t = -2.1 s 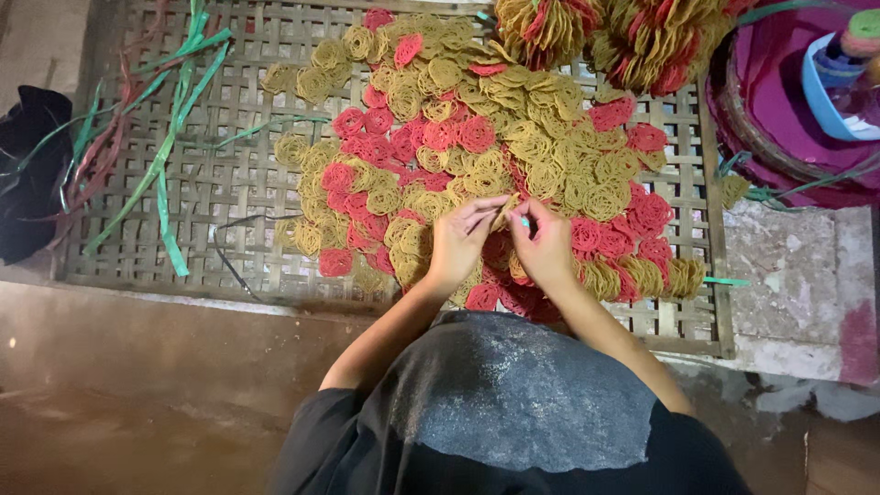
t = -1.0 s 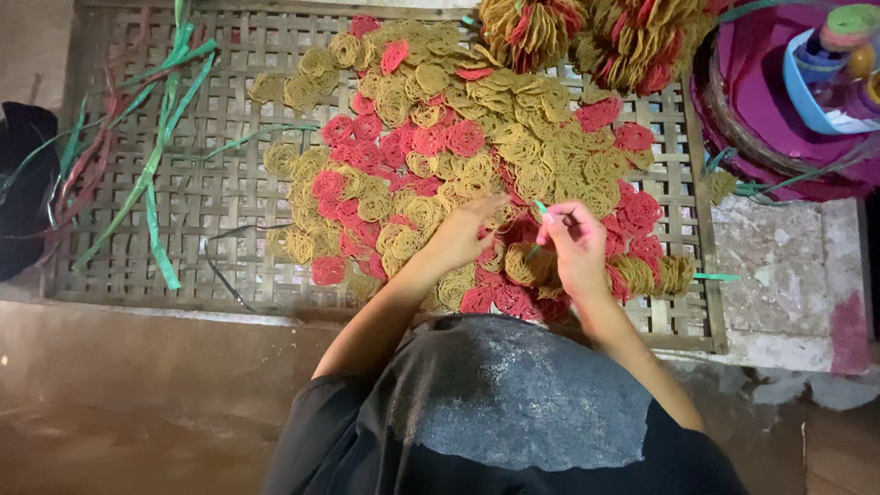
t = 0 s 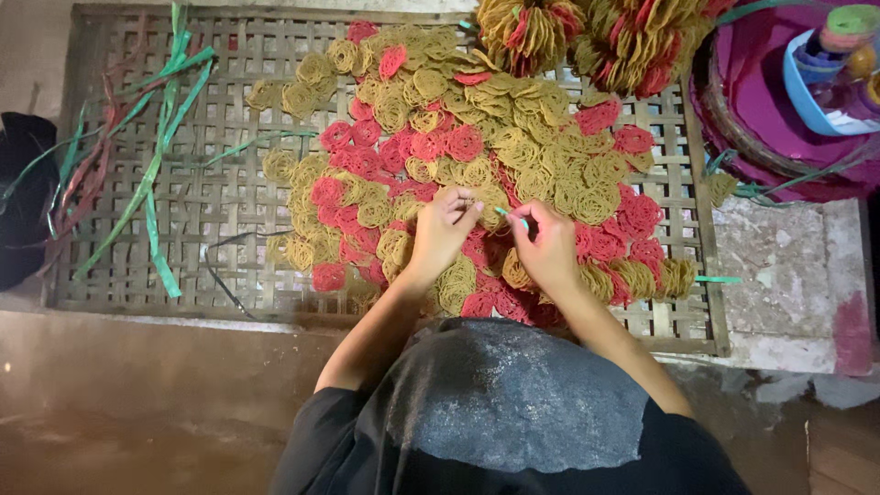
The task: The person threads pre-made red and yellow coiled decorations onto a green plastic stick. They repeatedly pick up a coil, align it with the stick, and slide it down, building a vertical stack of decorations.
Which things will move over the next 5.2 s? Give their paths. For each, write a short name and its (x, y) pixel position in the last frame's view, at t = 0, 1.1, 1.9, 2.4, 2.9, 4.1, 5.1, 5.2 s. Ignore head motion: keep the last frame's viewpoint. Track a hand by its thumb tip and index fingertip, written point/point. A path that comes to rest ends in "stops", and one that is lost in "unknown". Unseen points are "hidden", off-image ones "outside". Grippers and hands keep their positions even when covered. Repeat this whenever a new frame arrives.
yellow coil: hidden hidden (450, 198) (483, 209) (488, 211) (491, 215) stops
left hand: (483, 204)/(481, 193) (511, 225)/(523, 217) (439, 199)/(445, 186) (471, 213)/(479, 192) (480, 222)/(486, 199) (480, 226)/(485, 204) (486, 234)/(484, 211) (486, 234)/(484, 212)
right hand: (511, 215)/(516, 215) (527, 231)/(522, 218) (500, 228)/(500, 226) (498, 220)/(499, 219) (498, 222)/(501, 220) (500, 222)/(502, 226) stops

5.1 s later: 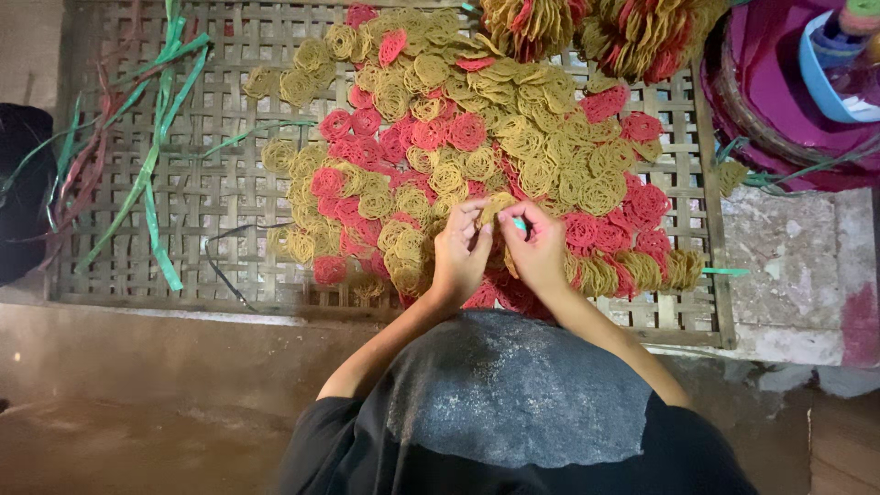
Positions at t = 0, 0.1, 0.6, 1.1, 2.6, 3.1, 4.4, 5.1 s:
yellow coil: (498, 209) (498, 209) (500, 213) (516, 251) hidden hidden hidden hidden
yellow coil: hidden hidden hidden hidden (472, 196) (479, 201) (489, 204) (489, 206)
left hand: (489, 225)/(487, 201) (488, 225)/(486, 202) (487, 220)/(495, 206) (486, 212)/(497, 204) (465, 194)/(471, 181) (470, 202)/(476, 189) (475, 208)/(483, 194) (477, 211)/(485, 194)
right hand: (502, 217)/(502, 221) (501, 217)/(503, 220) (506, 214)/(505, 214) (534, 209)/(527, 196) (496, 207)/(497, 199) (499, 210)/(501, 203) (498, 217)/(500, 210) (500, 218)/(501, 212)

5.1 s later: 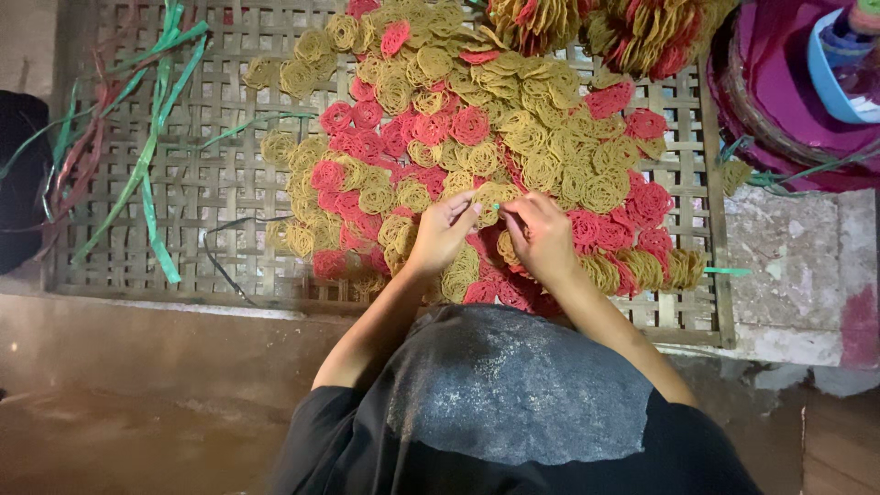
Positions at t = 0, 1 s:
yellow coil: (491, 202) (521, 243)
right hand: (501, 214)/(502, 208) (545, 226)/(529, 215)

